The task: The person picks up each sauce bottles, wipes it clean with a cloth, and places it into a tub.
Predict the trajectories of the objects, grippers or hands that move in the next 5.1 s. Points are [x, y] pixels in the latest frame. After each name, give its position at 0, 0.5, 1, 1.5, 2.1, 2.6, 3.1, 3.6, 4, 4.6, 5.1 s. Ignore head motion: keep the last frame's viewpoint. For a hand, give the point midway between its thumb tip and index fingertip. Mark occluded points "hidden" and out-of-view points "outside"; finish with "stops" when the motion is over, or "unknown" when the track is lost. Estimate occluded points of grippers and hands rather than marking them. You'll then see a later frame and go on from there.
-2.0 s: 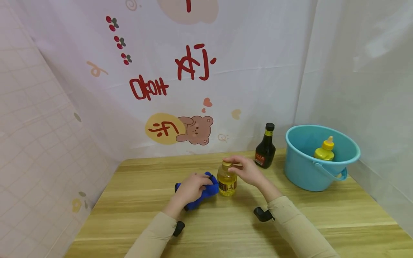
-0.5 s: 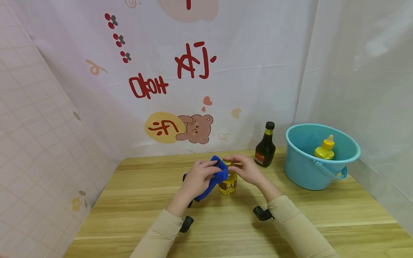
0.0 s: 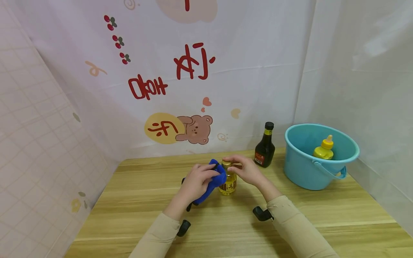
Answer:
blue cleaning cloth: [212, 184] [211, 186] [211, 187] [210, 189] [209, 194] [209, 198] [209, 199] [202, 193] [199, 192] [200, 184] [207, 178]
left hand: [217, 177] [215, 179] [215, 180] [214, 183] [214, 188] [215, 192] [214, 194] [208, 186] [204, 183] [204, 174] [213, 169]

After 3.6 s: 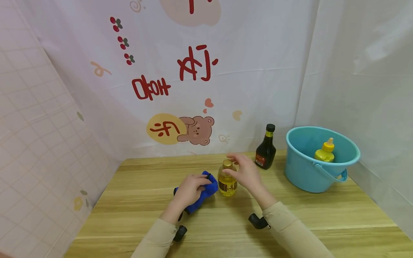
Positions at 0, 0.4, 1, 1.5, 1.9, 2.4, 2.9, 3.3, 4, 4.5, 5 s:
blue cleaning cloth: [203, 193] [201, 192] [201, 184] [209, 178] [212, 179] [212, 181] [210, 185] [208, 187] [207, 193] [208, 197] [202, 181]
left hand: [209, 187] [205, 183] [206, 175] [214, 169] [217, 172] [216, 175] [214, 178] [212, 181] [213, 187] [213, 192] [207, 173]

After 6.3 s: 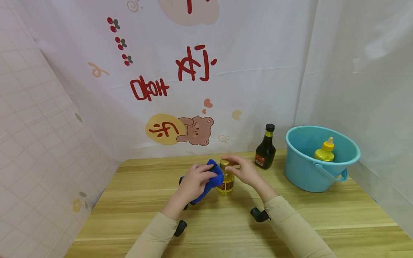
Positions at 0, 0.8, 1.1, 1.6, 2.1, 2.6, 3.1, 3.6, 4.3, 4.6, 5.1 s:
blue cleaning cloth: [210, 184] [207, 191] [208, 197] [209, 199] [205, 199] [202, 196] [201, 190] [207, 182] [212, 181] [212, 183] [210, 187]
left hand: [214, 178] [212, 186] [213, 192] [214, 194] [210, 193] [208, 189] [206, 182] [212, 173] [217, 173] [217, 176] [215, 180]

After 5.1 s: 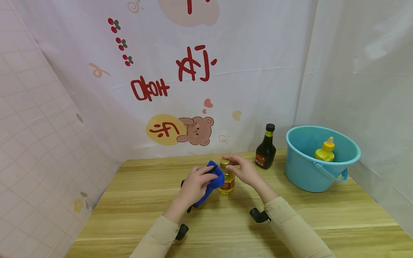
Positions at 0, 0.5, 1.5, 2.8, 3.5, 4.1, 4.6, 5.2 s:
blue cleaning cloth: [210, 186] [209, 189] [208, 197] [202, 180] [213, 180] [213, 184] [210, 188] [209, 193]
left hand: [215, 179] [214, 183] [214, 191] [209, 170] [219, 171] [218, 177] [215, 180] [214, 186]

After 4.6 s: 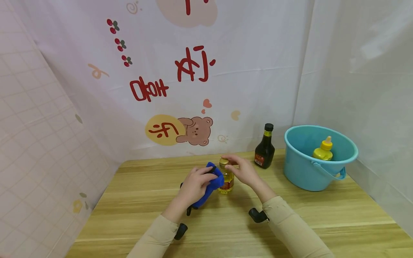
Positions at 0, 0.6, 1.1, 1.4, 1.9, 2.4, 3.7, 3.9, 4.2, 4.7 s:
blue cleaning cloth: [210, 188] [208, 193] [209, 198] [210, 199] [210, 200] [204, 196] [202, 193] [204, 193] [209, 193] [205, 194]
small yellow oil bottle: [226, 178] [225, 178] [225, 178] [224, 178] [224, 178] [224, 178] [230, 178] [234, 177] [247, 167] [282, 138]
left hand: [215, 180] [213, 186] [215, 192] [215, 194] [216, 194] [210, 188] [207, 185] [209, 183] [213, 184] [209, 185]
right hand: [224, 162] [224, 162] [224, 162] [224, 162] [224, 162] [221, 162] [227, 166] [233, 164] [248, 152] [288, 119]

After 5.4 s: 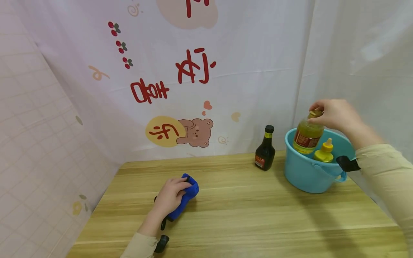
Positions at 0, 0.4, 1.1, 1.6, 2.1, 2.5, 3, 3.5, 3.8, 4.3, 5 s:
blue cleaning cloth: [184, 197] [181, 200] [180, 202] [181, 203] [183, 203] [184, 203] [187, 202] [196, 199] [202, 198] [210, 198] [216, 198]
small yellow oil bottle: [308, 134] [303, 141] [302, 148] stops
left hand: [188, 190] [185, 193] [184, 195] [185, 196] [187, 196] [188, 196] [192, 195] [201, 192] [207, 191] [215, 191] [221, 191]
right hand: [311, 116] [305, 129] [302, 140] [301, 146] [301, 146] [301, 143] [299, 143] [291, 136] [286, 129] [273, 125] [268, 128]

